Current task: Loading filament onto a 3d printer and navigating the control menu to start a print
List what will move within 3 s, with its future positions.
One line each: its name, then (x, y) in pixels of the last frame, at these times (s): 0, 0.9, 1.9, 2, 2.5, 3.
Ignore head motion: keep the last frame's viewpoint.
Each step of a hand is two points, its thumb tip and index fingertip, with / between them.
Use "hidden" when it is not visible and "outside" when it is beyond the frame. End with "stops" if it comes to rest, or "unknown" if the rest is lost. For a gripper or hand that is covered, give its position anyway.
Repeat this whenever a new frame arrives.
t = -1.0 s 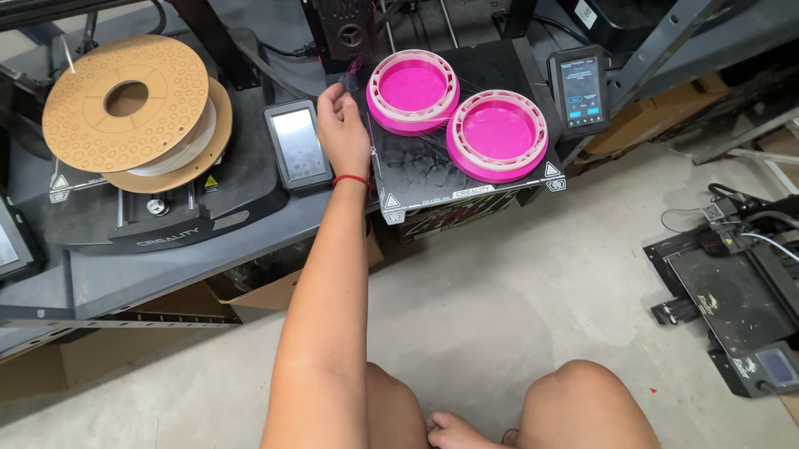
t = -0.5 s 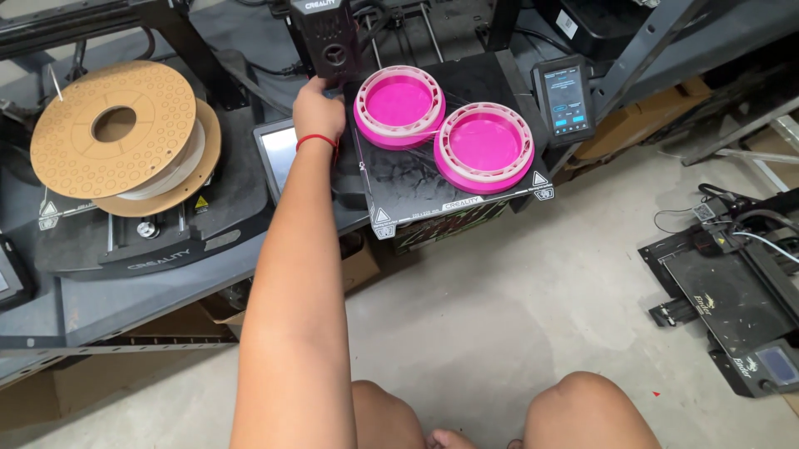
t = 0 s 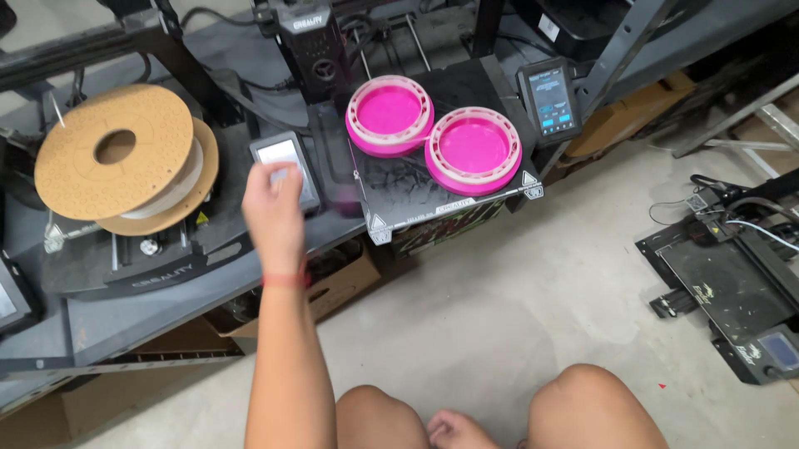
tangle of pink filament: hidden (472, 325) (416, 400) (416, 399) (415, 401) (403, 417)
left hand: (296, 172)/(296, 174) (466, 327)/(441, 332) (415, 405)/(399, 420) (415, 405)/(405, 420) (415, 407)/(397, 427) (394, 416)/(402, 415)
right hand: (438, 439)/(430, 432) (468, 351)/(467, 345) (567, 167)/(562, 128) (566, 167)/(559, 126) (573, 142)/(568, 100) (573, 134)/(562, 92)

